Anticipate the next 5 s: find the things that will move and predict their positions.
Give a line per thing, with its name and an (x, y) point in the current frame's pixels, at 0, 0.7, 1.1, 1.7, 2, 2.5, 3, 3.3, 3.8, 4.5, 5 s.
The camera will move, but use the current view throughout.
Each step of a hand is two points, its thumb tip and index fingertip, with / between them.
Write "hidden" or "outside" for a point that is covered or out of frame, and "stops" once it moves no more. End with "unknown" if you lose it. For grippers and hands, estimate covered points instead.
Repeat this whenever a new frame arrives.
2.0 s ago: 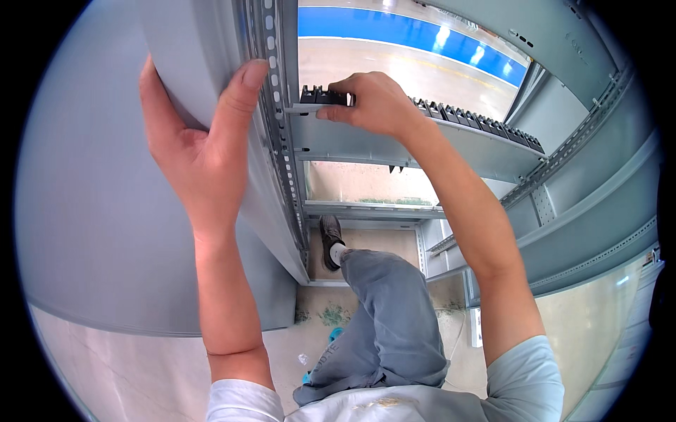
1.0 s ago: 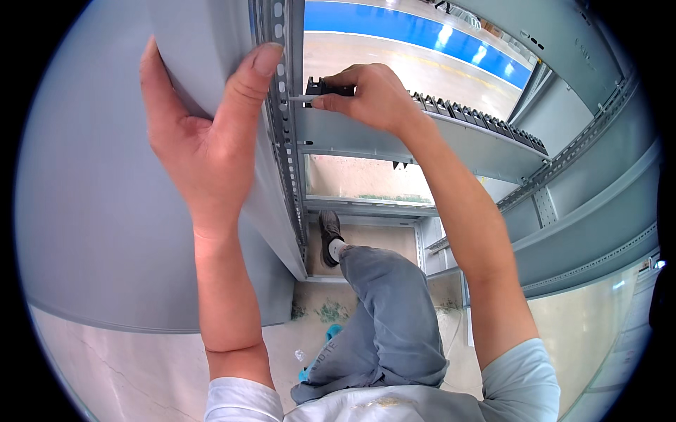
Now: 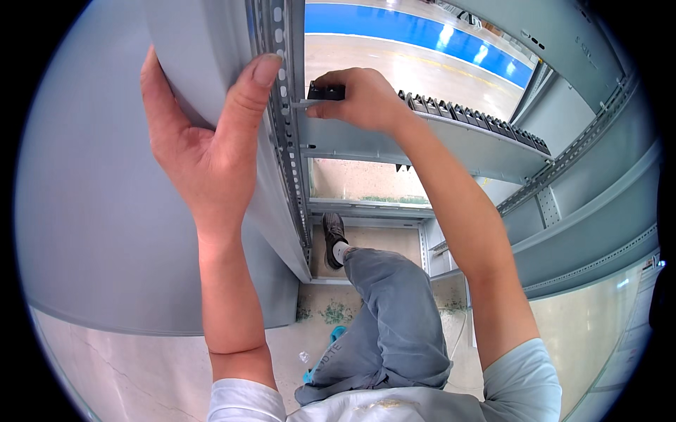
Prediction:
grey metal mounting plate with black clamps: (431, 138) (430, 137) (433, 141) (431, 140) (433, 141) (432, 137) (447, 138) (444, 138) stops
left hand: (262, 54)/(201, 26) (264, 58)/(200, 28) (261, 60)/(197, 31) (259, 61)/(195, 32) (261, 62)/(196, 32) (236, 63)/(186, 42) (226, 70)/(176, 53) (257, 93)/(177, 48) (377, 69)/(343, 85) (373, 69)/(338, 89) (372, 72)/(341, 85)
right hand: (311, 113)/(321, 88) (310, 109)/(319, 92) (304, 110)/(321, 98) (301, 111)/(321, 98) (296, 109)/(322, 97) (284, 116)/(318, 98) (317, 106)/(353, 100) (389, 97)/(413, 102) (408, 99)/(429, 107) (489, 106)/(492, 123) (506, 117)/(514, 132)

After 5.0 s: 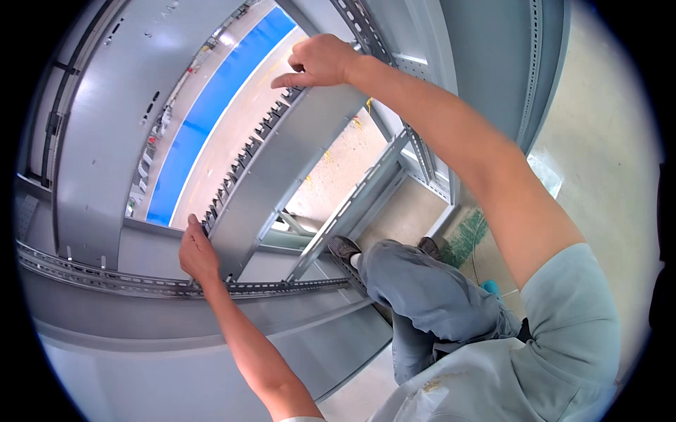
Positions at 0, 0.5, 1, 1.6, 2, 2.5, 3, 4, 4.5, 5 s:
right hand: (278, 91)/(312, 73) (281, 83)/(319, 68) (280, 84)/(319, 68) (279, 73)/(318, 63) (278, 71)/(315, 66) (284, 69)/(321, 59) stops

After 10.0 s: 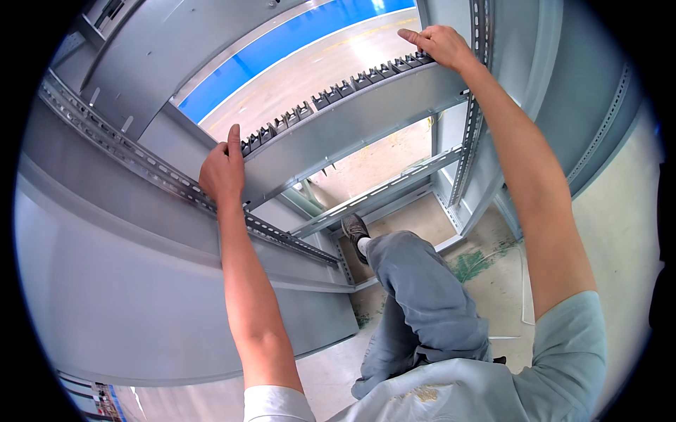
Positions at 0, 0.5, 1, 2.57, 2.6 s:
grey metal mounting plate with black clamps: (344, 120) (349, 122) (348, 117) (356, 105) (356, 105)
left hand: (237, 126)/(235, 155) (239, 125)/(235, 151) (247, 131)/(237, 148) (266, 135)/(231, 131) (267, 134)/(232, 130)
right hand: (401, 37)/(427, 51) (449, 200)/(455, 187) (478, 329)/(484, 334) stops

